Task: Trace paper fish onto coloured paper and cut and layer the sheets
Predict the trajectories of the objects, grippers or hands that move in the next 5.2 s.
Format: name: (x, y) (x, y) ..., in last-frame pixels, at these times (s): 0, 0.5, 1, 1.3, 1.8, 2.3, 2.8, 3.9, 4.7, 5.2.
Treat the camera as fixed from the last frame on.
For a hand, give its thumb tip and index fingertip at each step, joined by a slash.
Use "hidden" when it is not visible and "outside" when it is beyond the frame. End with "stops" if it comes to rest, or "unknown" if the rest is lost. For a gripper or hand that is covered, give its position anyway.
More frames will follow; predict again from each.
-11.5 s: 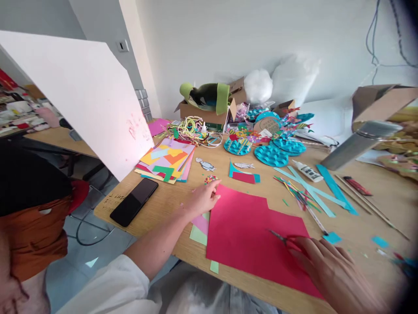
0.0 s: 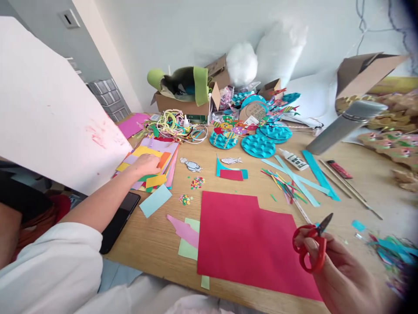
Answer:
red-handled scissors: (315, 240) (321, 245) (327, 251) (332, 255) (314, 204) (290, 195) (263, 211) (272, 222) (268, 224) (268, 224)
orange L-shaped paper: (163, 160) (162, 158) (150, 151) (149, 138) (221, 180) (235, 227) (235, 224) (235, 220) (240, 202) (241, 210)
left hand: (159, 169)/(155, 168) (160, 169)/(157, 165) (144, 152)/(143, 152) (153, 144)/(151, 146) (216, 191)/(216, 184) (223, 231)/(228, 231) (224, 232)/(225, 231) (222, 226)/(227, 226) (229, 204)/(228, 205) (237, 209)/(230, 211)

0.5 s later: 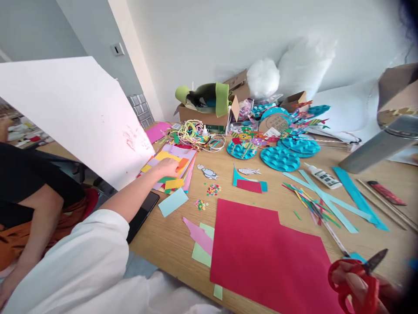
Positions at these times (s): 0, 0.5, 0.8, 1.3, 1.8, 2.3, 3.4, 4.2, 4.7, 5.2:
red-handled scissors: (359, 277) (368, 284) (373, 289) (346, 223) (317, 212) (285, 229) (296, 242) (293, 240) stops
orange L-shaped paper: (181, 164) (171, 156) (174, 144) (243, 192) (257, 245) (256, 240) (255, 236) (264, 217) (266, 227) (252, 231)
left hand: (179, 174)/(176, 170) (167, 157)/(165, 157) (177, 150)/(175, 151) (235, 198)/(234, 193) (240, 242)/(245, 243) (241, 244)/(242, 244) (239, 238)/(244, 239) (248, 214)/(246, 215) (256, 220)/(249, 222) (240, 219)/(238, 222)

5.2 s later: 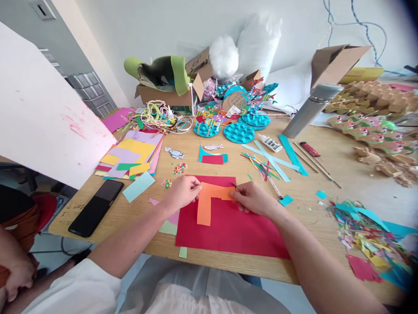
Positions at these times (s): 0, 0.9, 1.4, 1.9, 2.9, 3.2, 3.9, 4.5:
orange L-shaped paper: (211, 195) (213, 205) stops
white paper fish cutout: (176, 154) (176, 154) (176, 154) (176, 154) (171, 149) (209, 182) (223, 201) (222, 199)
left hand: (201, 188)/(200, 191) (209, 216)/(211, 208) (208, 217)/(210, 209) (214, 221)/(210, 210) (213, 220)/(210, 208) (212, 219)/(210, 209) (209, 218)/(210, 212) (212, 218)/(213, 207)
right hand: (231, 195)/(241, 205) (228, 194)/(227, 198) (232, 190)/(225, 194) (190, 156)/(189, 158) (175, 149)/(176, 147) (211, 178)/(214, 176) (231, 194)/(227, 196) (234, 200)/(231, 201)

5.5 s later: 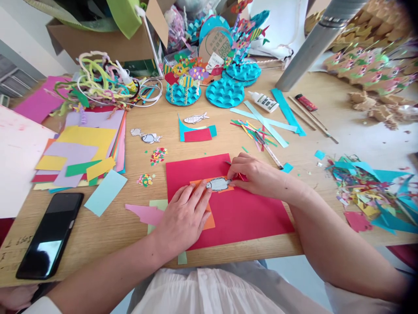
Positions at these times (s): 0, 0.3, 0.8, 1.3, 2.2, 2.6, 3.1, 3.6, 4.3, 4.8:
left hand: (208, 211)/(211, 190) (199, 205)/(205, 177) (204, 208)/(213, 186) (204, 209)/(213, 187) (209, 209)/(216, 189) stops
right hand: (231, 181)/(231, 184) (232, 182)/(231, 184) (231, 182)/(231, 185) (232, 182)/(230, 184) (234, 181)/(231, 183) (237, 176)/(233, 180) (232, 180)/(231, 182) (233, 180)/(231, 183) (233, 179)/(231, 183) (236, 174)/(232, 180)

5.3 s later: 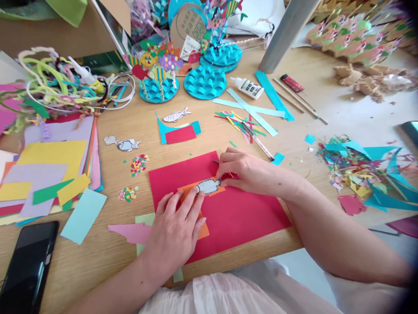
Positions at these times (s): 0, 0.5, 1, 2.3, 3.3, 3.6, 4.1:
right hand: (221, 182)/(219, 184) (221, 181)/(218, 185) (219, 181)/(218, 185) (223, 180)/(219, 186) (222, 180)/(219, 186) (221, 175)/(217, 182) (207, 192)/(201, 188)

